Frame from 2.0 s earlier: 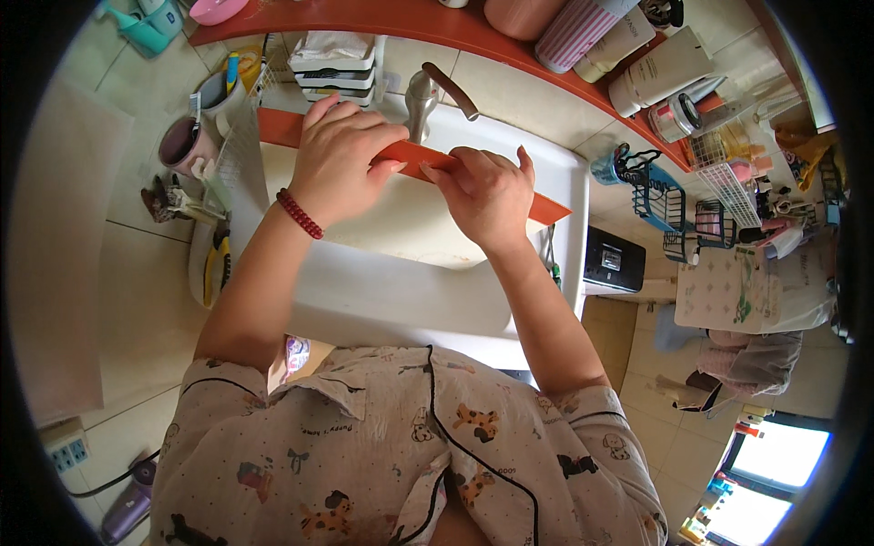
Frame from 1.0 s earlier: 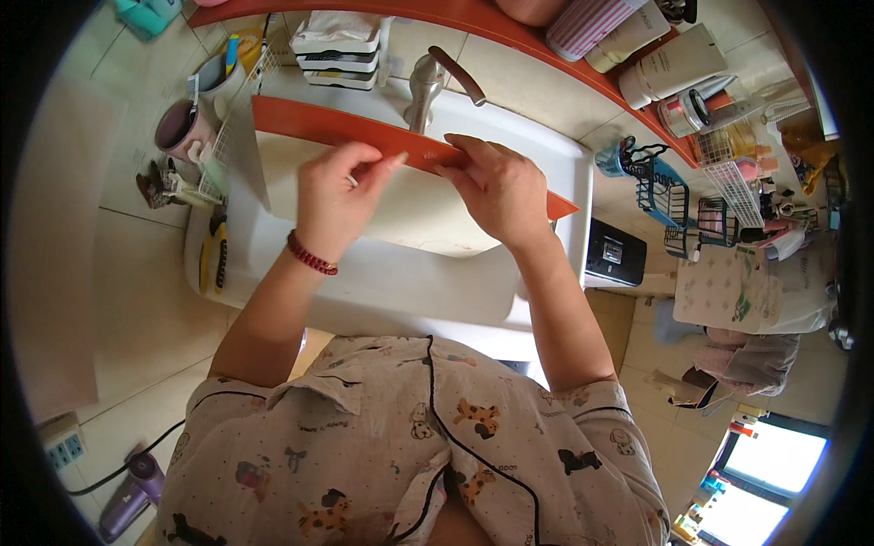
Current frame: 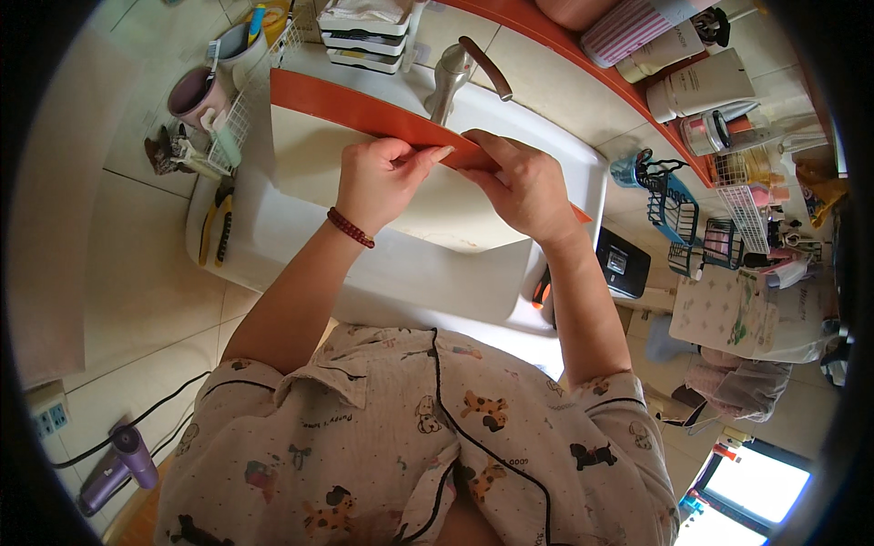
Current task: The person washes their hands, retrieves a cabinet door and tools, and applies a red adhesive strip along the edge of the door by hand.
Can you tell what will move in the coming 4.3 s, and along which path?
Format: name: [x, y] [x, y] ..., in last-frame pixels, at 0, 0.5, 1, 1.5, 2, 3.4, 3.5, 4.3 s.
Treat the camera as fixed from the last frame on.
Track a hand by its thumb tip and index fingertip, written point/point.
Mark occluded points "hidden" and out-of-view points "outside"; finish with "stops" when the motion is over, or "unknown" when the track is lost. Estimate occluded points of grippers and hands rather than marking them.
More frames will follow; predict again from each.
left hand: [434, 153]/[418, 165] [419, 146]/[395, 163] [433, 147]/[411, 156] [432, 147]/[413, 155] [439, 146]/[416, 152] [430, 160]/[420, 161] [431, 162]/[422, 160] [449, 163]/[442, 163]

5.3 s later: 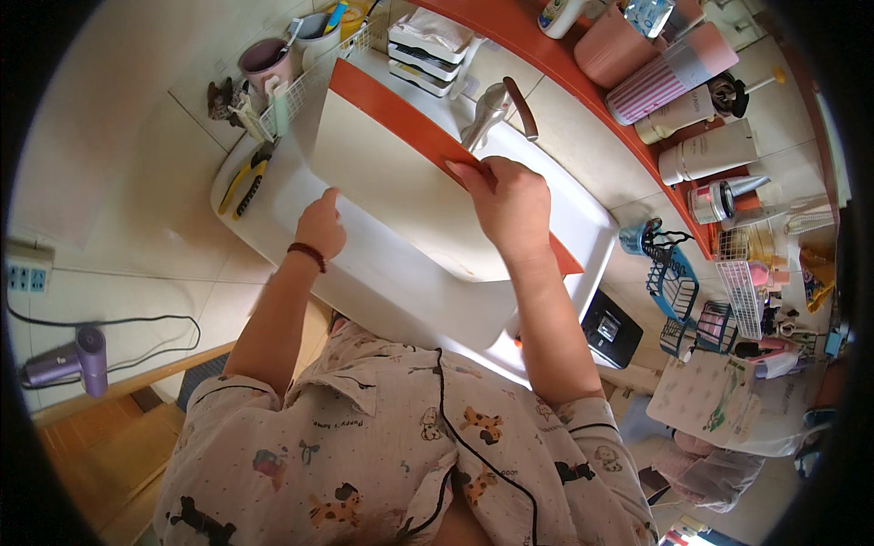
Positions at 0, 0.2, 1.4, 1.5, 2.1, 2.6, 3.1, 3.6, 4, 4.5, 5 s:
cream cabinet door with red edge strip: [426, 195] [424, 190] [532, 278] [531, 302] [491, 316] [483, 289] [480, 282] [487, 271] stops
left hand: [347, 211]/[339, 212] [322, 213]/[325, 204] [439, 154]/[429, 196] [451, 194]/[438, 234] [417, 258]/[425, 277] [401, 257]/[396, 250] [466, 224]/[445, 227] [461, 216]/[459, 220] [464, 216]/[462, 219] [462, 212]/[457, 213] [463, 211]/[459, 212]
right hand: [464, 173]/[484, 180] [479, 179]/[486, 173] [732, 310]/[706, 333] [707, 306]/[691, 341] [612, 257]/[619, 280] [571, 202]/[583, 217] [542, 209]/[559, 209] [473, 278]/[516, 260] stops

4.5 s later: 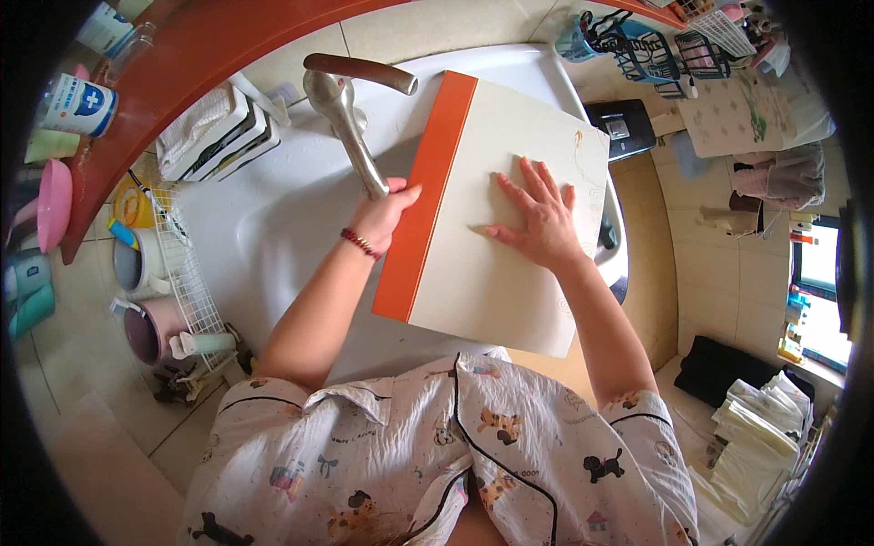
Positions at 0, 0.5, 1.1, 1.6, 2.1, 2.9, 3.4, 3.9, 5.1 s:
left hand: [416, 188]/[412, 190] [416, 187]/[413, 188] [417, 188]/[415, 192] [420, 182]/[412, 194] [419, 185]/[413, 194] [416, 182]/[407, 187] [339, 192]/[342, 183] [342, 130]/[357, 112] [420, 188]/[415, 191]

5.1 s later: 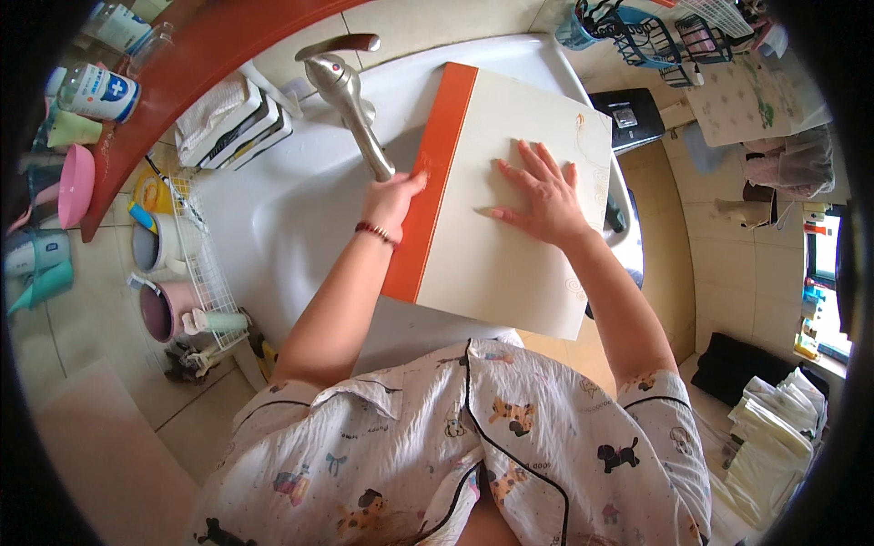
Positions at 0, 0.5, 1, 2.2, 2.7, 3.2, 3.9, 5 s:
left hand: [427, 175]/[423, 178] [427, 167]/[419, 173] [425, 173]/[413, 181] [428, 166]/[415, 174] [416, 168]/[407, 178] [415, 170]/[406, 176] [403, 163]/[400, 178] [432, 168]/[415, 173]

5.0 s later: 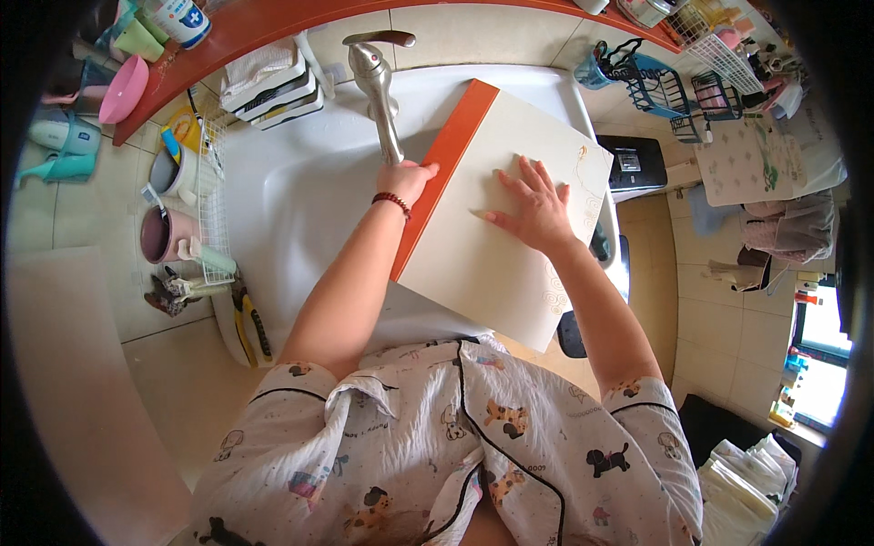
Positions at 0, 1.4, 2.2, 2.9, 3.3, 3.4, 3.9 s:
left hand: [438, 170]/[422, 174] [421, 178]/[417, 179] [417, 171]/[412, 184] [398, 170]/[395, 170] [440, 170]/[420, 177] [436, 170]/[416, 174] [408, 170]/[406, 182]

